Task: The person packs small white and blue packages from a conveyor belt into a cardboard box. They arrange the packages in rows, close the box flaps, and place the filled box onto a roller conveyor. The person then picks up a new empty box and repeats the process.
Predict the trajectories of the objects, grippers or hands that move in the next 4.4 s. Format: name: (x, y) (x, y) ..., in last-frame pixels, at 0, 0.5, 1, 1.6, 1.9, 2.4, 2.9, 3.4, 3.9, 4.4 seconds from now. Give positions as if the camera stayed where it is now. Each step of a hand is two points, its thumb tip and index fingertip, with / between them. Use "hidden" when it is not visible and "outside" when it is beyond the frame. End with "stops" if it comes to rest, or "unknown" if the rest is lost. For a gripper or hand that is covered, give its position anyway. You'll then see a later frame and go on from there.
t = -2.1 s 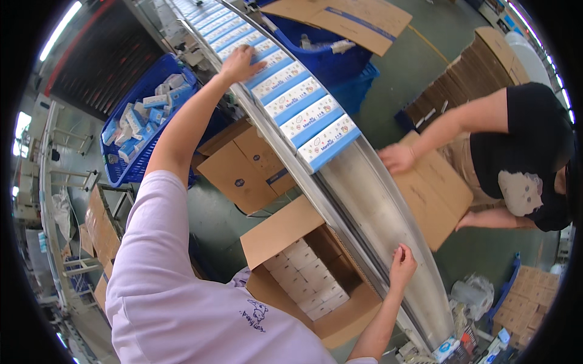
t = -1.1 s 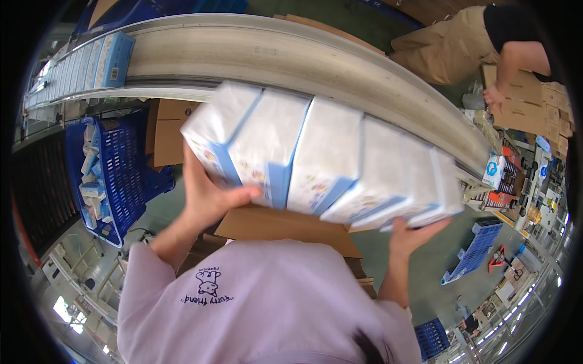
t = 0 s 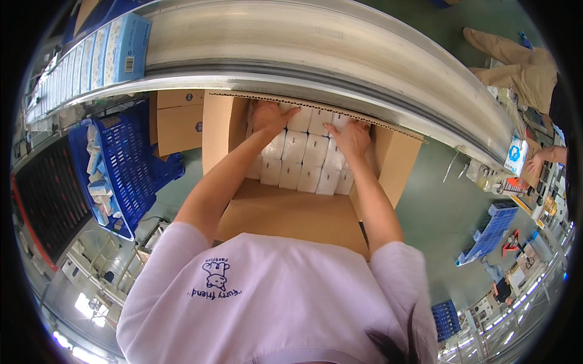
row of white and blue tissue packs: (102, 56) (139, 45) (266, 36) (305, 179) (295, 187) stops
row of white and blue tissue packs: hidden (76, 72) (76, 72) (76, 72) (76, 72) (76, 72) (130, 58) (274, 30) (302, 177) (298, 160)
left hand: (296, 114)/(274, 106) (101, 76)/(96, 72) (167, 32)/(155, 29) (243, 177)/(209, 134) (272, 165)/(256, 157) (231, 147)/(224, 131) (87, 64)/(79, 66) (203, 30)/(196, 15) (245, 164)/(215, 130) (291, 133)/(271, 128)
right hand: (325, 129)/(351, 129) (356, 82)/(363, 82) (342, 47)/(360, 35) (371, 215)/(430, 188) (331, 177)/(347, 185) (332, 171)/(329, 150) (346, 47)/(348, 44) (333, 40)/(379, 34) (363, 195)/(413, 172) (340, 145)/(352, 142)

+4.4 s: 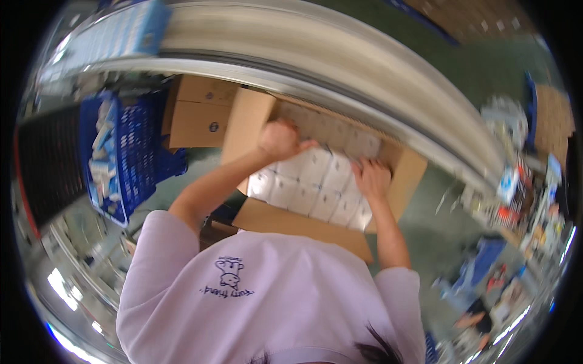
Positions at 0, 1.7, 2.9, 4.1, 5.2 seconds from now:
brown cardboard box: (317, 173) (317, 173) (315, 171) (321, 166) (436, 239)
row of white and blue tissue packs: (123, 35) (350, 145) (329, 132) hidden hidden
left hand: (315, 144)/(296, 136) (282, 162)/(244, 93) (227, 121)/(224, 129) (259, 123)/(251, 104) (469, 209)/(459, 202)
right hand: (356, 162)/(365, 161) (413, 203)/(470, 200) (420, 192)/(422, 188) (394, 173)/(395, 176) (436, 278)/(428, 270)

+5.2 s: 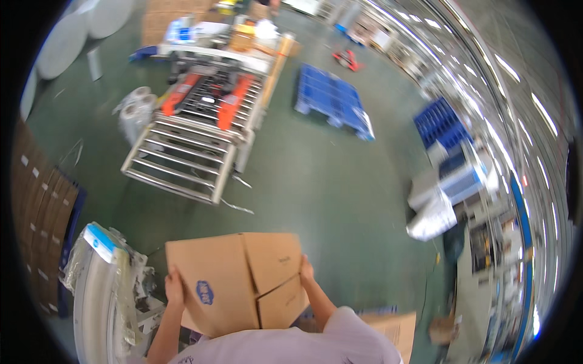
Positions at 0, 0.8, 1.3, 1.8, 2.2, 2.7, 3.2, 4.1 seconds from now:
brown cardboard box: (239, 282) (176, 133) (190, 105) hidden hidden hidden hidden hidden
left hand: (172, 267)/(175, 273) (162, 148)/(146, 164) (181, 108)/(165, 111) (221, 302)/(223, 305) outside unknown
right hand: (306, 255)/(298, 263) (178, 100)/(187, 100) (187, 91)/(186, 84) (186, 134)/(182, 121) (230, 279)/(218, 280) outside unknown

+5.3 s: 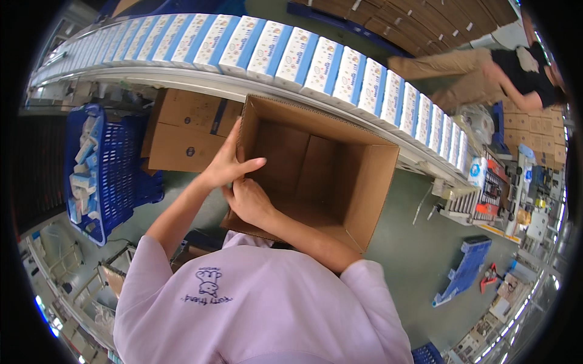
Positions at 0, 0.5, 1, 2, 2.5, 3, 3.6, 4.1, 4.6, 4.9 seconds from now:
brown cardboard box: (310, 177) (287, 167) (269, 168) stops
row of white and blue tissue packs: (337, 73) (337, 73) (321, 71) (276, 188) stops
row of white and blue tissue packs: hidden hidden (187, 48) (187, 48) (293, 64) (287, 176) (284, 170) (276, 168) stops
row of white and blue tissue packs: hidden hidden hidden (136, 54) (136, 54) (136, 54) (136, 54) (259, 61) (253, 60) (253, 60)
left hand: (245, 144)/(244, 129) (202, 122)/(199, 113) (288, 57)/(248, 50) (267, 152)/(267, 148) (267, 55)/(232, 48) (274, 167)/(248, 147) (302, 165)/(302, 162) (204, 55)/(195, 25) (196, 37)/(164, 38) (205, 47)/(177, 34)
right hand: (234, 193)/(244, 166) (392, 176)/(401, 168) (359, 82)/(384, 91) (310, 169)/(312, 170) (351, 79)/(371, 74) (313, 177)/(337, 175) (298, 180)/(298, 162) (319, 69)/(339, 59) (327, 71)/(333, 67) (322, 70)/(338, 70)

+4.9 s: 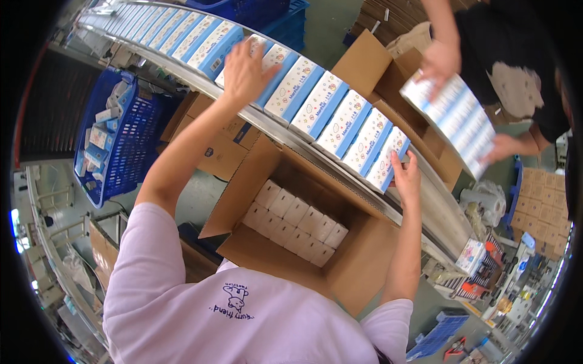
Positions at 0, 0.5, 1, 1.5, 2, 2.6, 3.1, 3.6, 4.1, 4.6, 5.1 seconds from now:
row of white and blue tissue packs: (332, 114) (357, 168) (318, 207) (322, 202) (321, 196) stops
row of white and blue tissue packs: hidden hidden hidden hidden (191, 33) (225, 48) (337, 111) (341, 240) (292, 252) stops
row of white and blue tissue packs: hidden hidden hidden hidden hidden (162, 22) (162, 22) (162, 22) (187, 31) (215, 43) (301, 98)
left hand: (286, 72)/(260, 42) (305, 155)/(276, 99) (286, 209)/(300, 181) (306, 197)/(294, 178) (275, 107)/(267, 93) (187, 43)/(172, 36) (303, 78)/(280, 61) (297, 214)/(279, 158) (291, 229)/(274, 220) (180, 40)/(174, 32) (267, 62)/(241, 52)
right hand: (392, 152)/(403, 152) (404, 223)/(449, 226) (335, 225)/(363, 209) (333, 221)/(353, 221) (388, 199)/(390, 200) (316, 215)/(322, 220) (390, 139)/(408, 146) (378, 272)/(419, 266) (324, 249)/(335, 243) (391, 156)/(385, 151) (378, 146)/(390, 137)

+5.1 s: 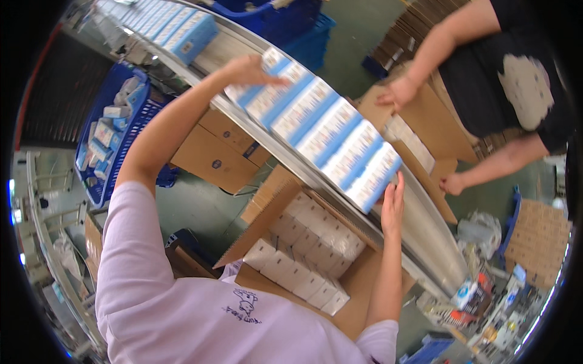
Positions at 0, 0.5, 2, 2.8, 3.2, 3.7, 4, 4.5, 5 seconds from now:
row of white and blue tissue packs: (314, 127) (360, 248) (315, 259) stops
row of white and blue tissue packs: (169, 25) (169, 25) (223, 60) (390, 205) (331, 248) (332, 245) (339, 236) (337, 245) hidden
left hand: (283, 86)/(256, 71) (322, 243)/(301, 170) (195, 29)/(176, 32) (352, 193)/(334, 132) (314, 230)/(288, 196) (329, 244)/(332, 212) (323, 232)/(319, 213) (320, 235)/(332, 226) (310, 259)/(330, 241)
right hand: (387, 185)/(399, 175) (393, 289)/(434, 289) (388, 190)/(389, 189) (421, 260)/(454, 260) (358, 271)/(385, 267) (349, 264)/(365, 242) (352, 257)/(369, 256) (328, 292)/(328, 284) (329, 281)/(343, 273)

